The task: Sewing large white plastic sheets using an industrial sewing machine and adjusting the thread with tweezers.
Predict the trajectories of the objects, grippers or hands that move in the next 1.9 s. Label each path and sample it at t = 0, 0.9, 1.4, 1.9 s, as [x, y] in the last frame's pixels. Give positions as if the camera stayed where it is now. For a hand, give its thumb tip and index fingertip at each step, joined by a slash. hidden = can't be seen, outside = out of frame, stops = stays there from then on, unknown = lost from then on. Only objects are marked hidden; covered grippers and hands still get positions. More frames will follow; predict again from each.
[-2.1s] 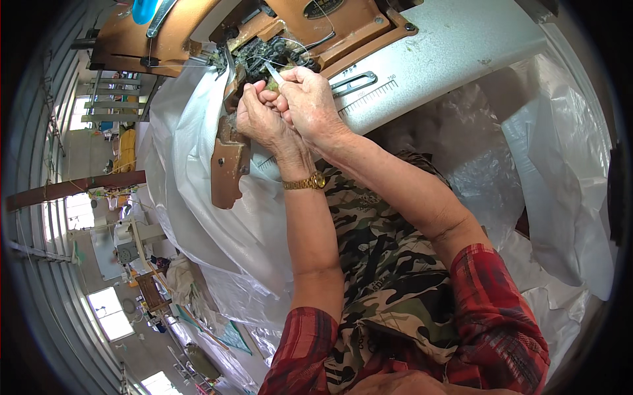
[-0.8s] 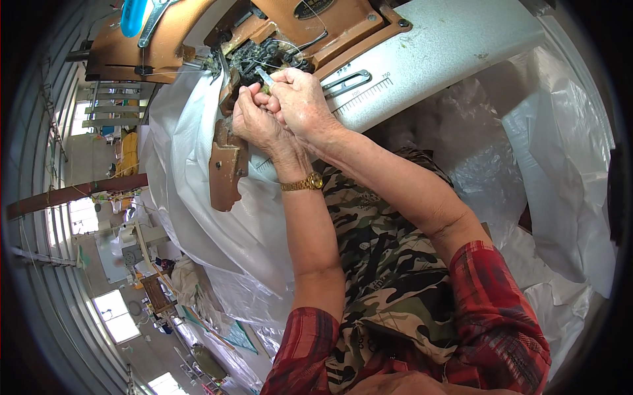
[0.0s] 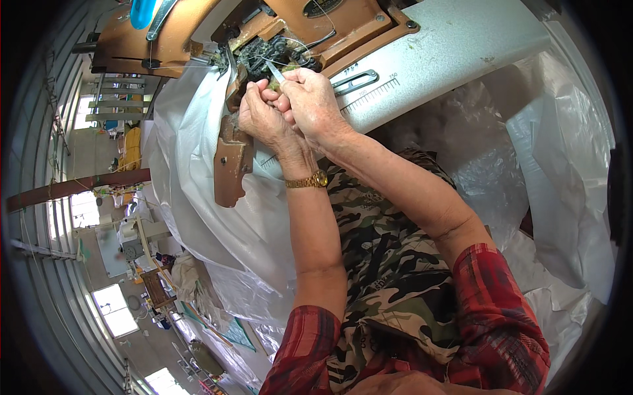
metal tweezers: [280, 79] [278, 80] [278, 80] [299, 81]
right hand: [283, 82]/[277, 85] [279, 82]/[272, 87] [279, 82]/[273, 87] [306, 91]/[304, 90]

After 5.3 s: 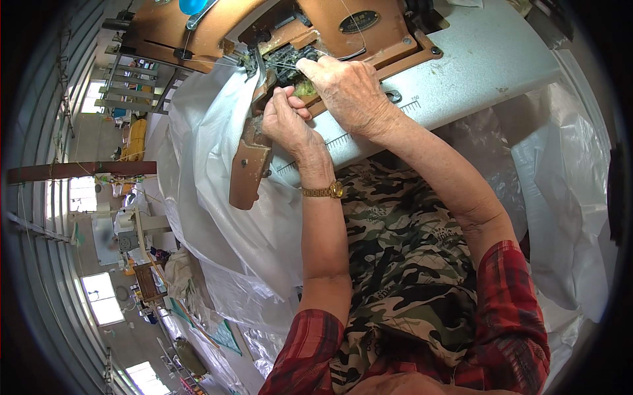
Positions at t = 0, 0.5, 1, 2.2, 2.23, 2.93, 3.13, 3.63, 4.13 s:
metal tweezers: [295, 66] [295, 66] [296, 68] [304, 62] [303, 62] [322, 61] [328, 64] [346, 74] [339, 82]
thin white thread: [278, 77] [276, 78] [276, 78] [275, 69] [274, 69] [273, 59] [274, 61] [284, 66] [293, 64]
right hand: [316, 80]/[306, 60] [318, 78]/[309, 60] [317, 81]/[311, 66] [318, 72]/[311, 57] [320, 72]/[312, 57] [344, 73]/[333, 58] [348, 73]/[338, 60] [360, 85]/[353, 70] [364, 99]/[351, 73]

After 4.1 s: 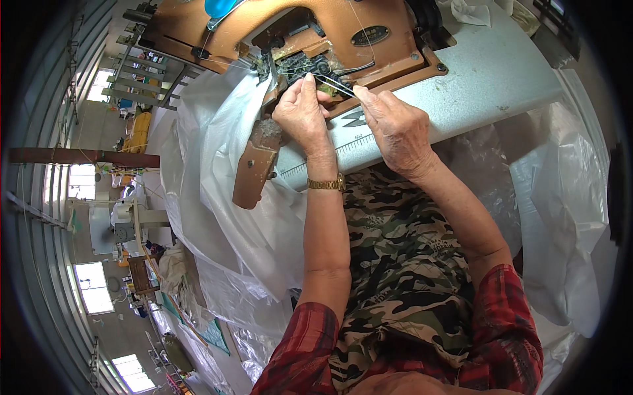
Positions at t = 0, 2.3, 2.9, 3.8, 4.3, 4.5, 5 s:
metal tweezers: [348, 93] [364, 74] [368, 86] [381, 72] [380, 71] [390, 67] [472, 54]
thin white thread: [306, 72] [297, 77] [308, 80] [337, 100] [327, 107] [321, 98] [323, 107]
left hand: [308, 76]/[314, 78] [305, 80]/[308, 83] [313, 85]/[319, 89] [371, 124]/[371, 127] [368, 136]/[367, 137] [346, 119]/[347, 123] [322, 115]/[324, 117]
right hand: [370, 111]/[360, 85] [378, 82]/[379, 75] [379, 96]/[373, 80] [394, 89]/[388, 76] [393, 89]/[388, 78] [400, 86]/[395, 77] [481, 74]/[482, 68]

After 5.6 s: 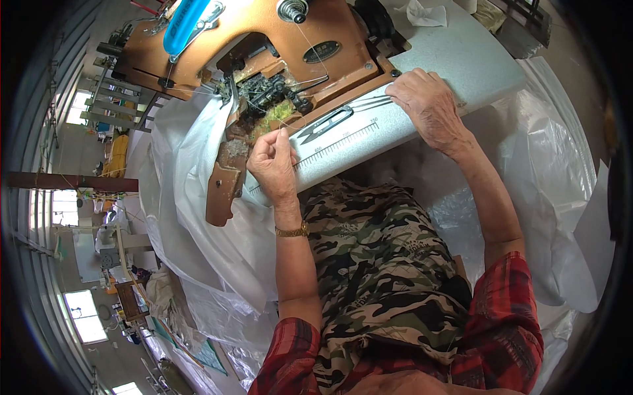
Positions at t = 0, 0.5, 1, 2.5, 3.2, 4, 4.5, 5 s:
right hand: [399, 99]/[393, 91] [403, 95]/[397, 87] [395, 101]/[388, 92] outside/[389, 5] outside/[384, 9] [377, 7]/[388, 15] [379, 9]/[391, 18] [375, 4]/[385, 11]

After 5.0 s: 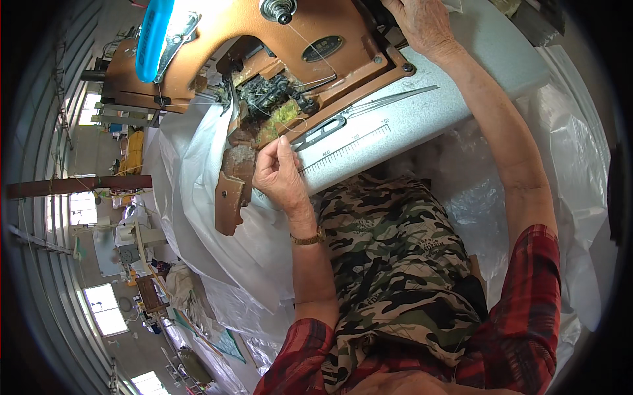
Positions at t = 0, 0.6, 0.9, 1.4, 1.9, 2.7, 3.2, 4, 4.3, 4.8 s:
metal tweezers: [393, 99] [393, 99] [393, 99] [393, 99] [393, 99] [388, 97] [365, 102] [306, 143] [314, 135] [316, 130]
thin white thread: [292, 127] [295, 128] [293, 129] [287, 131] [292, 132] [291, 121] [285, 130] [276, 132] [294, 138] [294, 141]
black sewing machine handwheel: [382, 12] [379, 3] outside outside [377, 0] [380, 13] stops
left hand: [281, 139]/[285, 140] [285, 141]/[288, 141] [284, 144]/[287, 145] [279, 142]/[283, 144] [288, 143]/[290, 144] [295, 131]/[298, 132] [298, 150]/[303, 152] [298, 165]/[306, 169] [294, 162]/[301, 165] [287, 161]/[296, 165]
right hand: outside [384, 2]/[396, 2] [379, 2]/[393, 7] [374, 2]/[387, 8] [378, 6]/[395, 10] [407, 101]/[401, 88] [385, 114]/[386, 107] [305, 167]/[320, 171] [306, 160]/[317, 164] [310, 155]/[315, 162]

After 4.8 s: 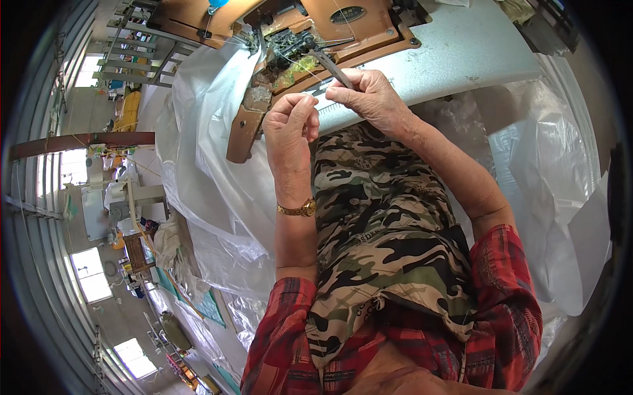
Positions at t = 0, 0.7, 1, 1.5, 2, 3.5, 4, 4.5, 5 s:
metal tweezers: [337, 74] [339, 59] [342, 78] [335, 82] [332, 82] [335, 78] [318, 73] [332, 100] [325, 73]
thin white thread: [316, 81] [301, 73] [298, 69] [299, 81] [299, 85] [306, 65] [289, 60] [287, 58] [280, 43]
left hand: [309, 96]/[315, 101] [282, 78]/[286, 80] [279, 76]/[284, 75] [283, 78]/[287, 82] [289, 80]/[292, 83] [293, 80]/[289, 75] [294, 70]/[300, 70] [297, 62]/[310, 68] [282, 52]/[301, 53]
right hand: [329, 94]/[331, 102] [341, 72]/[343, 82] [351, 85]/[346, 82] [360, 91]/[348, 70] [369, 90]/[346, 70] [339, 85]/[334, 96] [325, 81]/[325, 94] [337, 84]/[325, 69] [324, 76]/[308, 61]

